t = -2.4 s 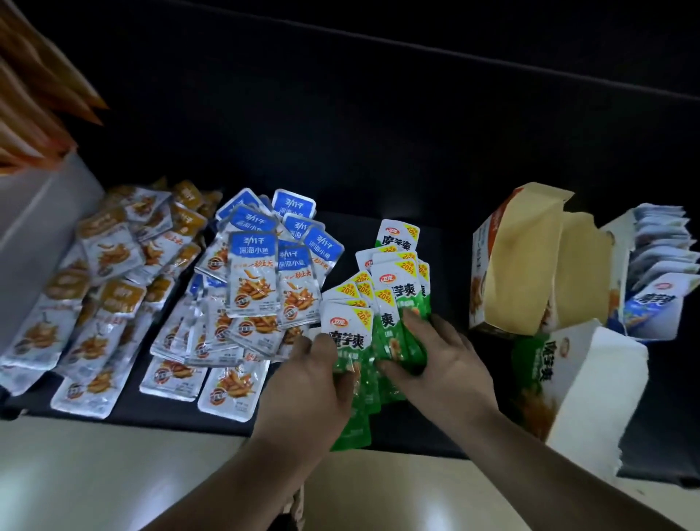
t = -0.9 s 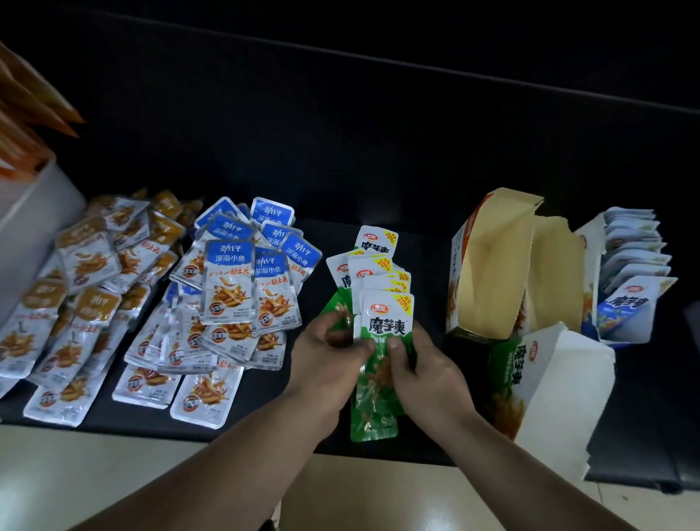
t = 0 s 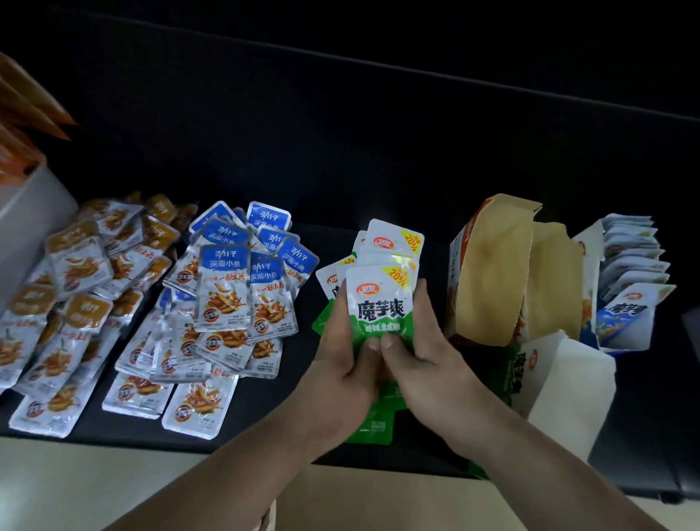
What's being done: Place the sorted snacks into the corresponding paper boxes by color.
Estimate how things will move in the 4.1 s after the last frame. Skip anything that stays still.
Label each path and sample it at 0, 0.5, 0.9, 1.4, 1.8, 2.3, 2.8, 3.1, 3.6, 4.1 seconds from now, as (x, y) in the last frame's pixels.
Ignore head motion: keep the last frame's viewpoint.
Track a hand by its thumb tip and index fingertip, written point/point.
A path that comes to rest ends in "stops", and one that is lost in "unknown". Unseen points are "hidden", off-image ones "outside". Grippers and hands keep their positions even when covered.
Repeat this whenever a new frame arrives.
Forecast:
thick stack of green snack packets: (382, 317) (392, 323) (410, 305) (401, 305) (399, 312) (398, 335) (400, 344) (406, 344) (402, 349) (591, 350)
left hand: (376, 337)/(375, 278) (403, 365)/(366, 281) (381, 355)/(390, 340) (389, 366)/(373, 306) (394, 370)/(384, 317) (393, 379)/(384, 333) (398, 386)/(383, 356) (399, 395)/(378, 362) (413, 391)/(400, 339) (626, 454)/(582, 339)
right hand: (382, 329)/(411, 265) (392, 332)/(402, 265) (399, 329)/(401, 270) (393, 344)/(389, 285) (434, 254)/(403, 259) (411, 243)/(397, 271) (403, 263)/(398, 285) (406, 259)/(396, 274) (432, 266)/(397, 284) (562, 326)/(549, 296)

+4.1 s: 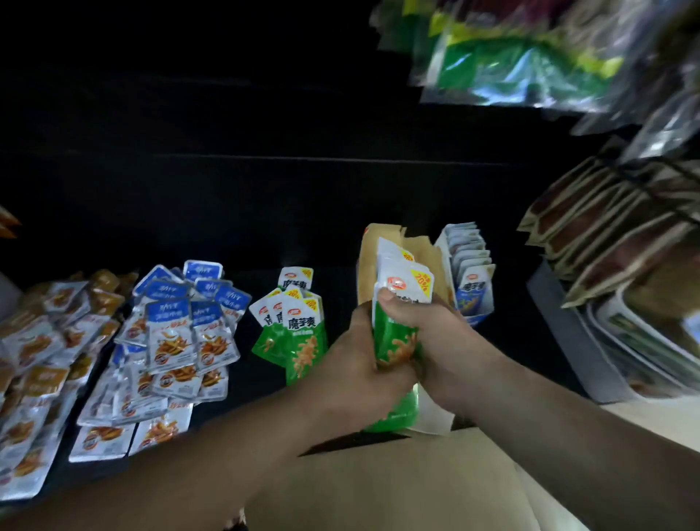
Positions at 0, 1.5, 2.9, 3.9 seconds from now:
thick stack of green snack packets: (398, 309) (432, 343) (437, 344) (440, 340)
green and white paper box: (421, 414) (435, 385) (442, 381) (441, 381)
left hand: (418, 360)/(397, 304) (414, 377)/(416, 315) (422, 362)/(425, 332) (418, 360)/(418, 349)
right hand: (376, 298)/(378, 284) (434, 360)/(444, 324) (450, 329)/(464, 294) (434, 351)/(454, 348)

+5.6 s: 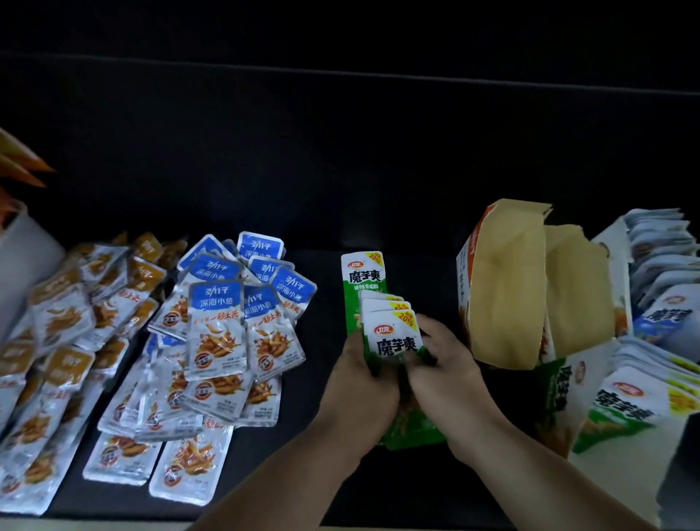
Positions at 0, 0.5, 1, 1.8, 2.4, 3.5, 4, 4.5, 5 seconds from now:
smaller stack of green snack packets: (394, 359) (412, 351) outside (649, 441) (663, 434) (676, 430) stops
single green snack packet: (364, 287) (364, 287) (364, 287) (364, 287) (364, 287) (386, 406) (454, 418) (688, 453) (624, 453)
green and white paper box: (612, 429) (612, 429) (612, 429) (669, 509) (699, 521) (655, 489) (655, 489) (655, 489) (672, 508)
left hand: (396, 359)/(397, 334) (415, 352)/(411, 298) (691, 476)/outside (573, 467)/(592, 413) (613, 422)/(610, 373) (381, 403)/(364, 351) (450, 400)/(449, 406) (570, 463)/(554, 416) (576, 469)/(588, 438)
right hand: (410, 366)/(392, 319) (412, 340)/(430, 240) outside (630, 447)/(646, 405) (638, 444)/outside (466, 405)/(460, 404) (517, 407)/(552, 346) outside (629, 457)/outside

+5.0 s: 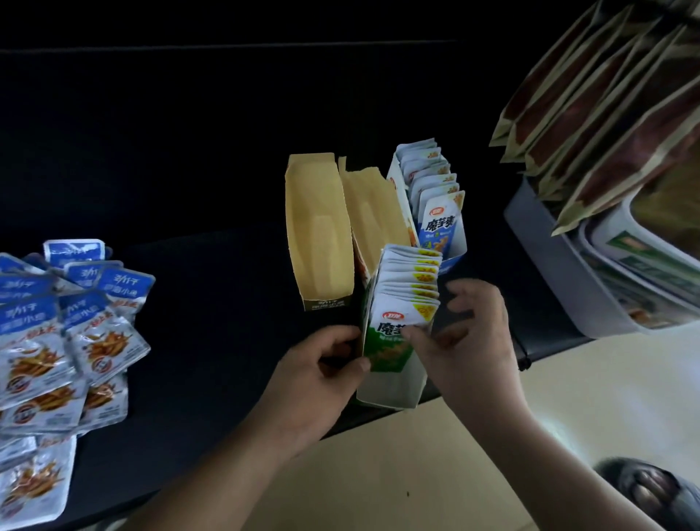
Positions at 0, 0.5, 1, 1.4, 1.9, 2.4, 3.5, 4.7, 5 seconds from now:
single green snack packet: (396, 333) (462, 346) (519, 274) (517, 258) (479, 209) (468, 189) stops
green and white paper box: (395, 356) (457, 367) (517, 294) (512, 275) (486, 228) (476, 210) stops
orange and brown paper box: (319, 231) (319, 231) (319, 231) (319, 231) (319, 231) (319, 231) (200, 262) (253, 234) (222, 228)
stack of blue and white snack packets: (60, 344) (60, 344) (60, 344) (60, 344) (60, 344) (60, 344) (60, 344) (101, 318) (107, 319)
left hand: (366, 356)/(370, 331) (419, 368)/(435, 330) (490, 292)/(490, 262) (433, 291)/(437, 264) (403, 277)/(401, 254) (373, 285)/(373, 261) (186, 330)/(186, 312) (80, 365)/(30, 324) (129, 364)/(89, 322)
right hand: (405, 335)/(441, 294) (466, 341)/(470, 354) (506, 286)/(521, 266) (465, 310)/(536, 282) (465, 266)/(510, 250) (437, 285)/(445, 265) (250, 308)/(249, 302) (228, 307)/(218, 263) (239, 273)/(239, 244)

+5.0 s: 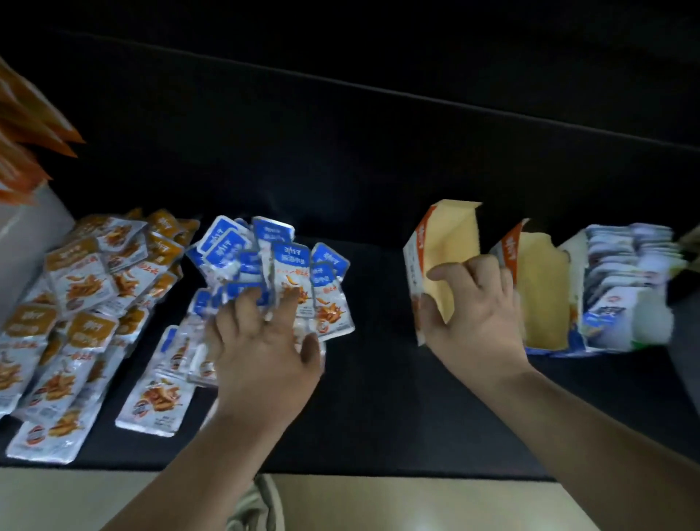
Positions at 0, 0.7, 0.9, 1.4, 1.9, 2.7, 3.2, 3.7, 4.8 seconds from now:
orange and brown paper box: (443, 263) (476, 278) (484, 281) stops
orange and blue paper box: (536, 290) (539, 321) (549, 378) (555, 426) (443, 432) (451, 339) (420, 333) (398, 347) (398, 347)
stack of blue and white snack packets: (287, 298) (280, 316) (280, 316) (280, 316) (280, 316) (280, 316) (280, 316) (280, 316) (273, 311)
left hand: (308, 346)/(288, 299) (458, 350)/(452, 291) (438, 349)/(443, 304) (488, 438)/(494, 379) (381, 443)/(415, 441) (382, 370)/(382, 347) (320, 396)/(330, 374) (296, 416)/(299, 388) (243, 331)/(242, 321)
right hand: (429, 302)/(436, 276) (515, 390)/(518, 377) (508, 426)/(537, 433) (584, 457)/(581, 483) (396, 465)/(415, 505) (426, 360)/(423, 381) (394, 349)/(390, 369) (323, 366)/(344, 372) (290, 323)/(291, 283)

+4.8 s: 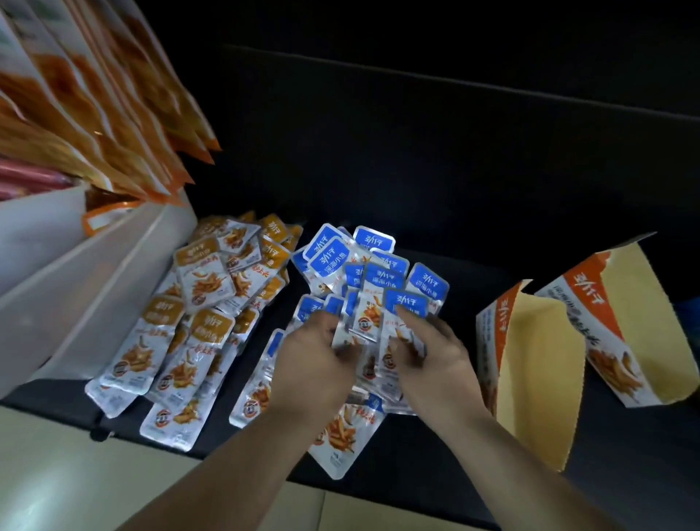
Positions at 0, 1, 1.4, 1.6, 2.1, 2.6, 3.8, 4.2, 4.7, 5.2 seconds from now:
orange and blue paper box: (532, 372) (532, 372) (532, 372) (532, 372) (532, 372) (532, 372) (532, 372) (532, 372) (532, 372) (551, 402)
stack of blue and white snack packets: (377, 326) (370, 314) (427, 312) (488, 324) (557, 347) (583, 343) (563, 358) (559, 360) (572, 353) (583, 358)
left hand: (350, 344)/(350, 333) (365, 312)/(360, 292) (427, 345)/(406, 258) (490, 372)/(470, 265) (541, 389)/(540, 328) (577, 367)/(558, 261) (560, 384)/(544, 275) (569, 395)/(541, 294) (578, 388)/(569, 312) (551, 390)/(533, 303)
right hand: (397, 342)/(401, 300) (405, 319)/(414, 271) (411, 326)/(472, 238) (481, 337)/(549, 221) (574, 365)/(615, 269) (574, 344)/(622, 244) (586, 339)/(571, 285) (544, 356)/(586, 279) (566, 388)/(597, 302) (570, 384)/(618, 327)

